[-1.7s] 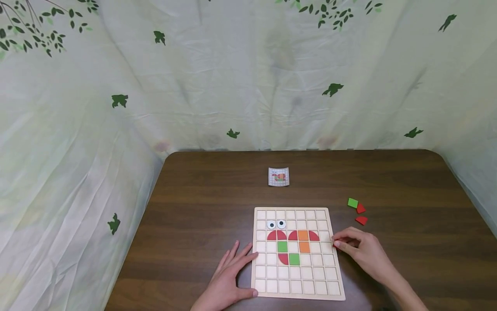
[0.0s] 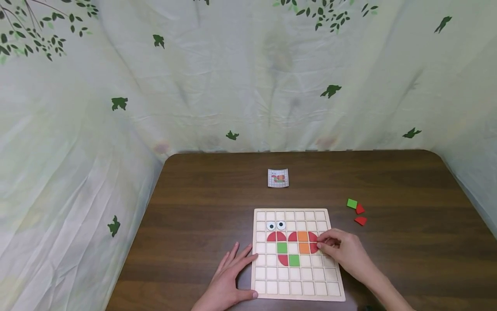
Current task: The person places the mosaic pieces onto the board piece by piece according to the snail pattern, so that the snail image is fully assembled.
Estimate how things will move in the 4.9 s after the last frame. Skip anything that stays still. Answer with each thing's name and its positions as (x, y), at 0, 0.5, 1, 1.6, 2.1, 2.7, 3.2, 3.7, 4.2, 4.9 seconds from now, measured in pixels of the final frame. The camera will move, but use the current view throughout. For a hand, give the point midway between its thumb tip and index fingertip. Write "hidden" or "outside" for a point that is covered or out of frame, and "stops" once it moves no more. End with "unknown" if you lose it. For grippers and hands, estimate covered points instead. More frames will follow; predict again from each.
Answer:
red quarter-circle tile: (361, 221) (361, 221) (360, 221) (357, 224) (353, 223) (347, 226) (329, 227) (315, 228) (302, 234) (294, 246)
right hand: (311, 243) (338, 228) (350, 223) (347, 225) (343, 224) (337, 226) (323, 230) (306, 228) (293, 233) (282, 244)

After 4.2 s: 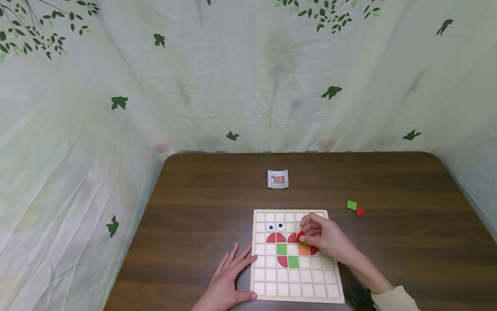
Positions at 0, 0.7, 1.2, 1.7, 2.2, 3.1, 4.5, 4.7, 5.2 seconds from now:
red quarter-circle tile: (301, 235) (293, 247) stops
green square tile: (352, 206) (352, 206) (352, 206) (352, 206) (352, 206) (352, 206) (349, 207) (346, 208) (330, 225)
right hand: (292, 234) (281, 245) (282, 249) (282, 245) (288, 242) (331, 214) (340, 208) (337, 209) (322, 226)

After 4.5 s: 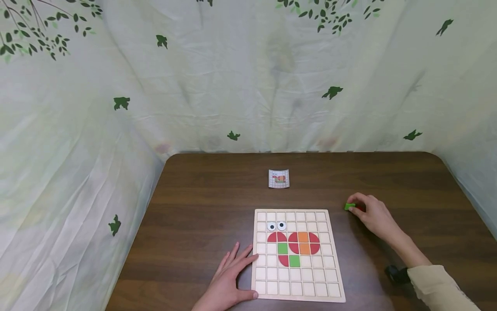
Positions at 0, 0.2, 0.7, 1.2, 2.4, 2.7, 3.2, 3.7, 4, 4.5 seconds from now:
green square tile: (349, 206) (347, 208) (331, 225) (316, 248) (305, 261) stops
right hand: (341, 207) (338, 209) (323, 225) (307, 249) (300, 263) (304, 262) (329, 228) (349, 212) (349, 212) (350, 217)

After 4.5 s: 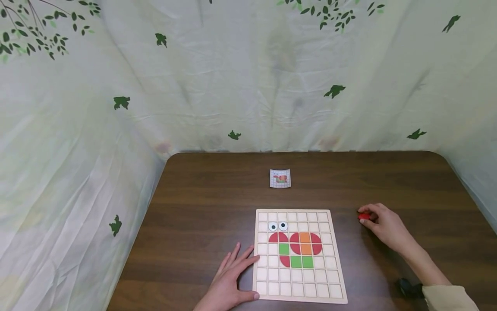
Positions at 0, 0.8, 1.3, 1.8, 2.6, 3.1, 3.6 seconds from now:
red quarter-circle tile: (364, 216) (368, 222) (355, 232) (337, 241) (319, 258) (319, 262) (318, 263)
right hand: (352, 218) (354, 224) (345, 233) (328, 243) (310, 260) (309, 264) (309, 264)

